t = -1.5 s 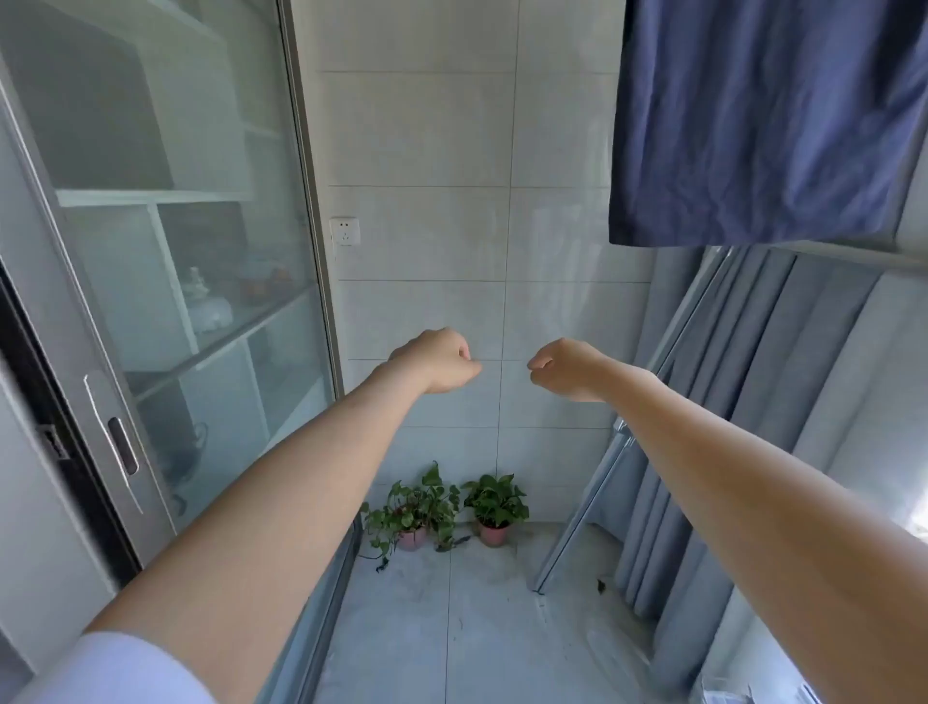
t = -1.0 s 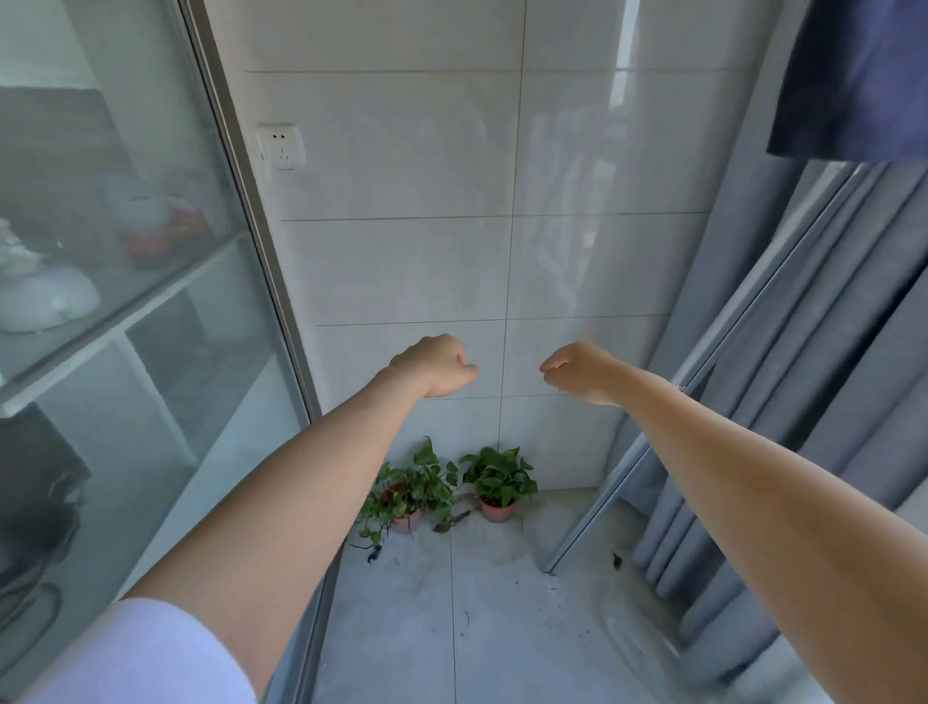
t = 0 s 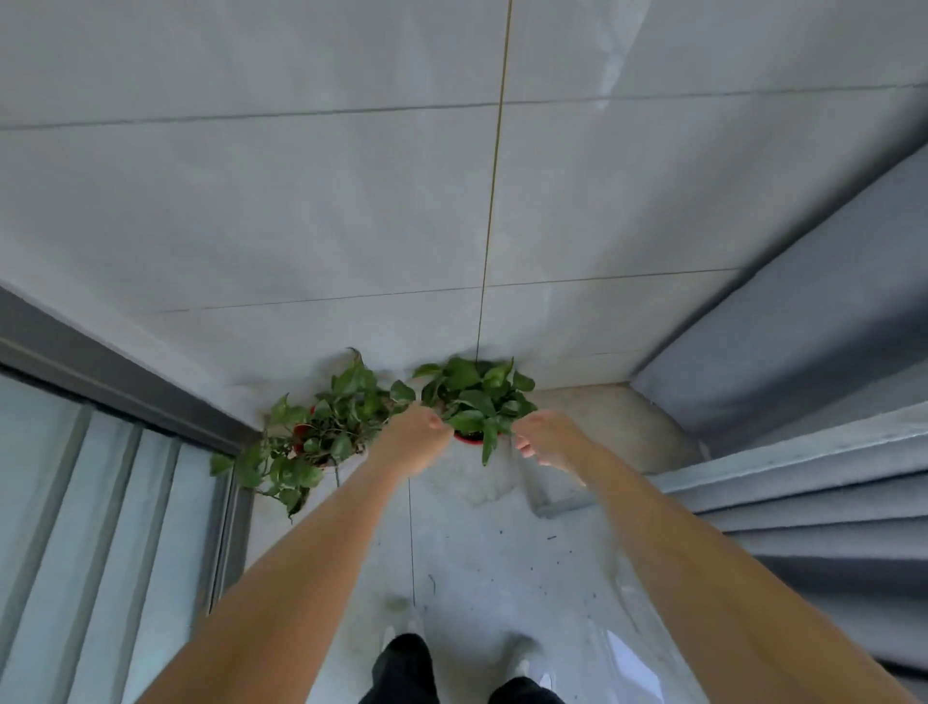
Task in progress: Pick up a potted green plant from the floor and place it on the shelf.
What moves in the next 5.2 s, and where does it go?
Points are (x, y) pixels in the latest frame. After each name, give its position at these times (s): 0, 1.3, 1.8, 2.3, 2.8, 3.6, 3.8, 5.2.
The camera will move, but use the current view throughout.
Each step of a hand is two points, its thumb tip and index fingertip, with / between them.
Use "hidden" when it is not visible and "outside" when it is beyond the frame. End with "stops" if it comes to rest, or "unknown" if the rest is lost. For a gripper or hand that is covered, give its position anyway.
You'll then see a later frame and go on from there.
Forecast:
compact green plant in red pot: (474, 406) (474, 407) (475, 406) (497, 387) (547, 260) hidden hidden hidden
left hand: (443, 431)/(439, 441) (458, 424)/(464, 426) (455, 423)/(465, 427) (467, 412)/(481, 416) (480, 321)/(504, 345) unknown
right hand: (520, 432)/(516, 438) (491, 432)/(488, 437) (492, 430)/(486, 432) (510, 421)/(507, 417) (565, 352)/(550, 352) unknown

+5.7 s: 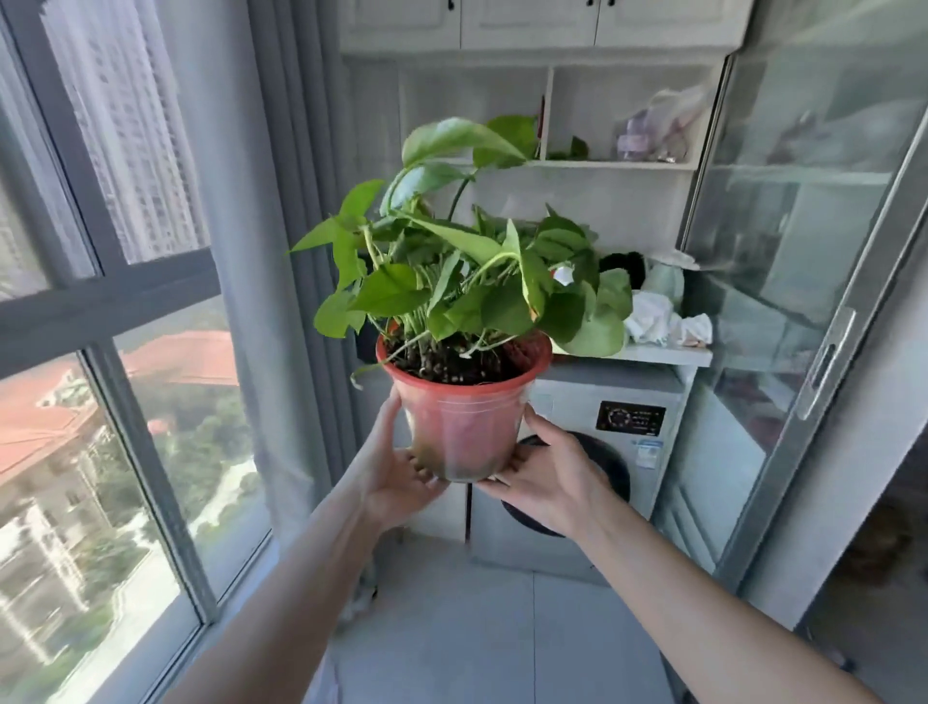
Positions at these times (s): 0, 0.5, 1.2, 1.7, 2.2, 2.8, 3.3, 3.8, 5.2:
compact green plant in red pot: (467, 327) (450, 230) (468, 158) (451, 125) (436, 105) (438, 103) (437, 105) stops
left hand: (410, 387)/(455, 442) (417, 274)/(440, 306) (447, 188)/(461, 219) (437, 149)/(448, 178) (424, 124)/(434, 155) (426, 126)/(427, 152) (431, 132)/(430, 143) (422, 131)/(428, 137) (423, 156)/(423, 164)
right hand: (513, 408)/(482, 436) (474, 284)/(454, 306) (483, 193)/(470, 215) (464, 155)/(456, 181) (450, 132)/(442, 156) (448, 131)/(448, 146) (442, 143)/(455, 143) (439, 148)/(451, 131) (439, 164)/(438, 168)

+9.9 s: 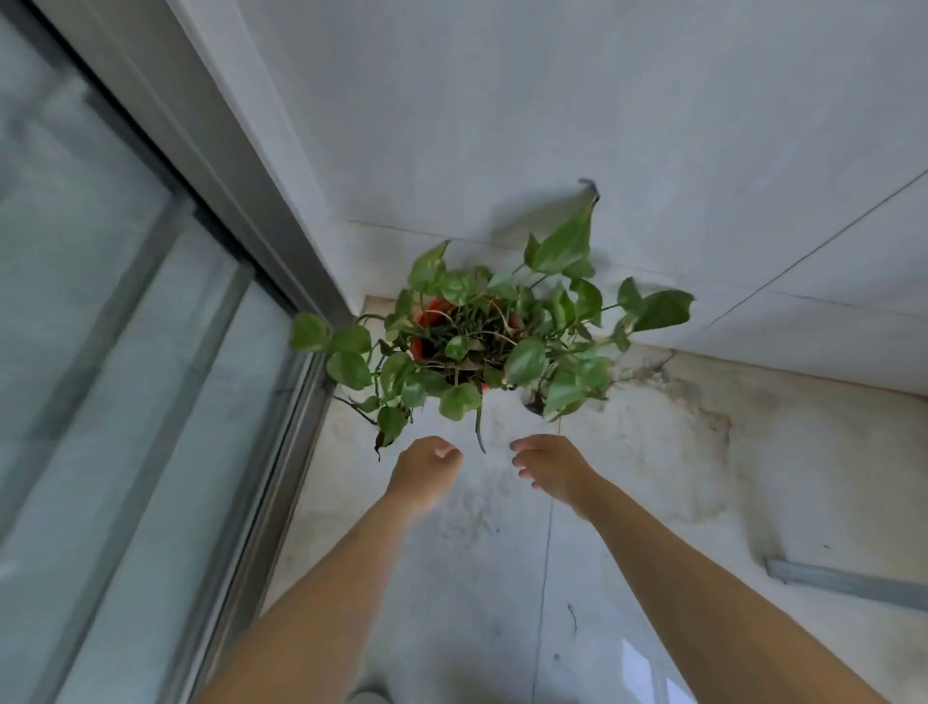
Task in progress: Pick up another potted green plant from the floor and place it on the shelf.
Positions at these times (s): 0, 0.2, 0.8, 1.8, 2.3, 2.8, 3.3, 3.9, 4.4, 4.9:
straggly trailing plant in red pot: (471, 341) (471, 341) (470, 346) (496, 340) (669, 181) hidden hidden hidden hidden hidden
left hand: (454, 454)/(455, 467) (451, 424)/(458, 426) (444, 384)/(455, 390) (463, 375)/(474, 371) unknown
right hand: (521, 458)/(510, 451) (501, 431)/(495, 417) (498, 382)/(481, 380) (517, 380)/(505, 371) (651, 341)/(630, 334) unknown

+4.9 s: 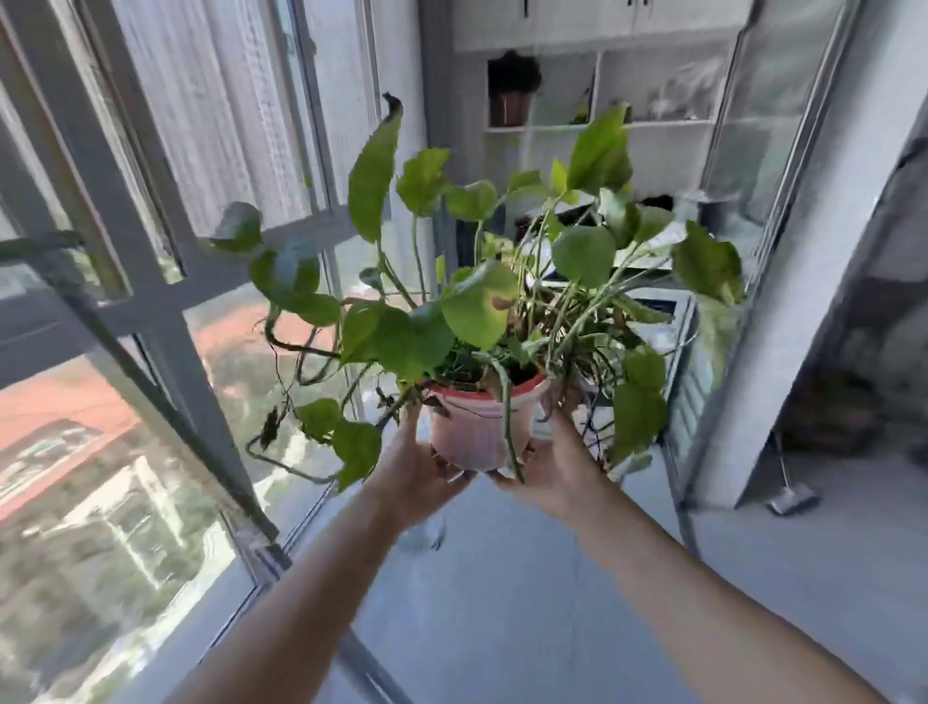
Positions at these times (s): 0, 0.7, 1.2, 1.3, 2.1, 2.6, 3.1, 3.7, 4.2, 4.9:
straggly trailing plant in red pot: (486, 345) (556, 215) (554, 173) (556, 170) (546, 123) (542, 94) (547, 86) stops
left hand: (420, 389)/(474, 438) (528, 238)/(553, 275) (531, 192)/(549, 219) (533, 185)/(549, 212) (532, 141)/(544, 158) (530, 108)/(537, 131) (538, 101)/(541, 117) (540, 105)/(539, 115) (539, 105)/(536, 115) (539, 125)/(539, 113)
right hand: (533, 390)/(493, 417) (581, 233)/(559, 265) (569, 187)/(555, 215) (569, 181)/(556, 210) (556, 141)/(546, 161) (549, 113)/(542, 131) (554, 104)/(548, 118) (556, 104)/(555, 117) (557, 109)/(558, 112) (554, 126)/(557, 110)

